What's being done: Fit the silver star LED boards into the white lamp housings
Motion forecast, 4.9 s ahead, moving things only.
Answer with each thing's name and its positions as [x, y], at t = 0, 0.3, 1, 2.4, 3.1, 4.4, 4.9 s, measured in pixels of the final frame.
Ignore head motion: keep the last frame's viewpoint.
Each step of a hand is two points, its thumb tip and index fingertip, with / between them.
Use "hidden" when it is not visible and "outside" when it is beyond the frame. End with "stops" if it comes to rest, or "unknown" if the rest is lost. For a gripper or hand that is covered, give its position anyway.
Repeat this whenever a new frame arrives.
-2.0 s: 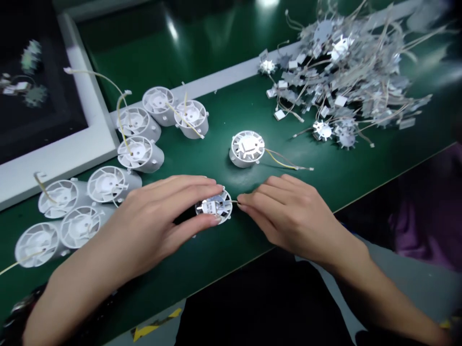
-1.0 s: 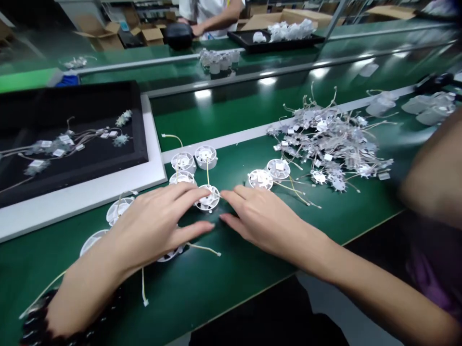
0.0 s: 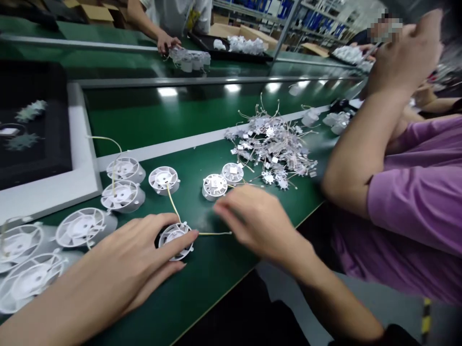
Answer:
white round lamp housing: [175, 241] [180, 244] [170, 247] [154, 251] [172, 246] [182, 244] [182, 244]
white round lamp housing: [164, 181] [164, 181] [164, 181] [164, 181] [164, 181] [164, 181] [155, 194]
silver star LED board: hidden hidden [250, 127] [145, 217] [177, 237] [183, 243] [183, 242]
left hand: [175, 255]/[194, 236] [187, 273]/[197, 241] [162, 237]/[173, 230] [150, 215]/[135, 218] [182, 257]/[180, 226] [187, 254]/[186, 229] [136, 209]/[144, 188]
right hand: [218, 206]/[219, 210] [244, 160]/[245, 168] [251, 127]/[249, 136] [150, 229]/[144, 226] [181, 241]/[201, 247] [204, 238]/[203, 243] [176, 189]/[149, 192]

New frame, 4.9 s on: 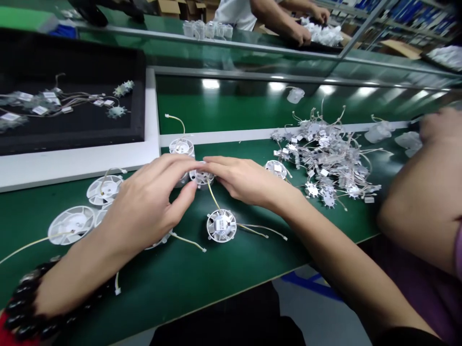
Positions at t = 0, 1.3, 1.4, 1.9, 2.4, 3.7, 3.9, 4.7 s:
white round lamp housing: [202, 175] [199, 194] stops
silver star LED board: hidden [278, 134] [276, 135] [244, 116] [190, 164] [197, 183] [198, 193] [198, 193]
left hand: [196, 184]/[201, 167] [208, 206]/[208, 194] [209, 204]/[206, 193] [196, 182]/[201, 155] [193, 162]/[197, 164] [198, 195]/[203, 166] [199, 208]/[196, 183] [196, 208]/[195, 184]
right hand: [221, 175]/[197, 172] [287, 131]/[283, 141] [277, 135]/[282, 142] [250, 125]/[249, 109] [207, 171]/[192, 130] [202, 184]/[214, 192] [206, 189]/[214, 197] [207, 189]/[216, 197]

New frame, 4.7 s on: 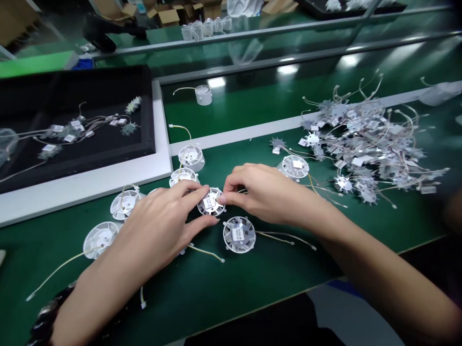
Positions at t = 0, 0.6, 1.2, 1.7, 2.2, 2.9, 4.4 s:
white round lamp housing: [212, 203] [212, 206] [212, 207] [213, 206] [231, 181] [240, 161] [240, 161]
white round lamp housing: [184, 179] [184, 179] [184, 179] [184, 179] [185, 182] [212, 201] [201, 208]
silver star LED board: [212, 202] [212, 204] [212, 206] [214, 205] [231, 179] [240, 158] [240, 158]
left hand: [211, 216]/[208, 192] [213, 219]/[208, 194] [212, 220]/[207, 197] [222, 220]/[214, 198] [190, 184]/[176, 176] [217, 215]/[218, 190] [225, 221]/[209, 150]
right hand: [220, 197]/[230, 203] [220, 198]/[231, 206] [219, 200]/[233, 208] [235, 196]/[238, 207] [224, 191]/[224, 173] [224, 186]/[225, 188] [223, 187]/[228, 193]

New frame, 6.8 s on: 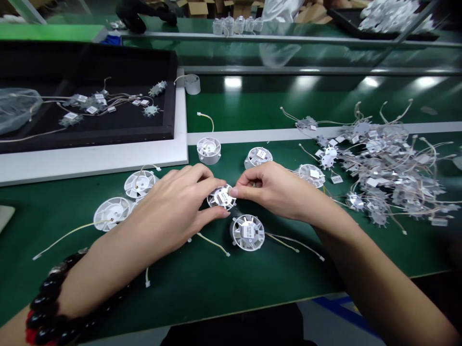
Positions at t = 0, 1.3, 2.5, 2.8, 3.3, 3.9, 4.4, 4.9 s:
white round lamp housing: hidden hidden hidden hidden hidden [294, 190] [279, 178] [275, 152]
white round lamp housing: [222, 198] [222, 195] [223, 196] [222, 197] [220, 197] [225, 194] [227, 181] [253, 163]
silver star LED board: hidden hidden hidden hidden hidden [295, 187] [280, 176] [276, 150]
silver star LED board: [222, 197] [222, 193] [222, 195] [221, 195] [220, 195] [223, 192] [225, 180] [251, 160]
left hand: [224, 210]/[223, 189] [222, 204]/[224, 186] [225, 208]/[225, 183] [231, 207]/[228, 189] [228, 207]/[230, 185] [230, 207]/[230, 191] [225, 190]/[232, 180] [244, 171]/[255, 155]
right hand: [229, 191]/[240, 201] [230, 188]/[241, 199] [232, 186]/[239, 195] [239, 186]/[234, 193] [238, 188]/[239, 195] [287, 164]/[280, 148] [271, 194]/[258, 144] [261, 154]/[253, 136]

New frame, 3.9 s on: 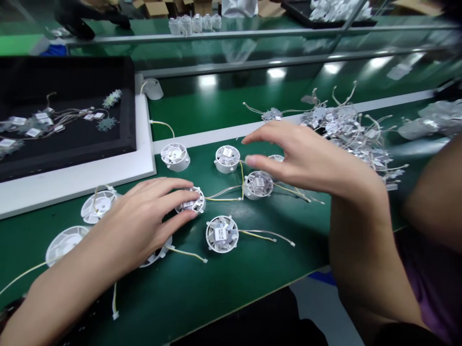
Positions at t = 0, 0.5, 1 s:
white round lamp housing: [258, 185] [243, 175] [238, 151]
white round lamp housing: [191, 202] [192, 189] [217, 164]
silver star LED board: [259, 182] [244, 173] [238, 148]
silver star LED board: [191, 200] [192, 187] [217, 162]
left hand: [198, 214]/[200, 197] [191, 197]/[201, 185] [212, 174]/[220, 156]
right hand: [247, 162]/[241, 146] [240, 192]/[221, 145] [226, 154]/[218, 137]

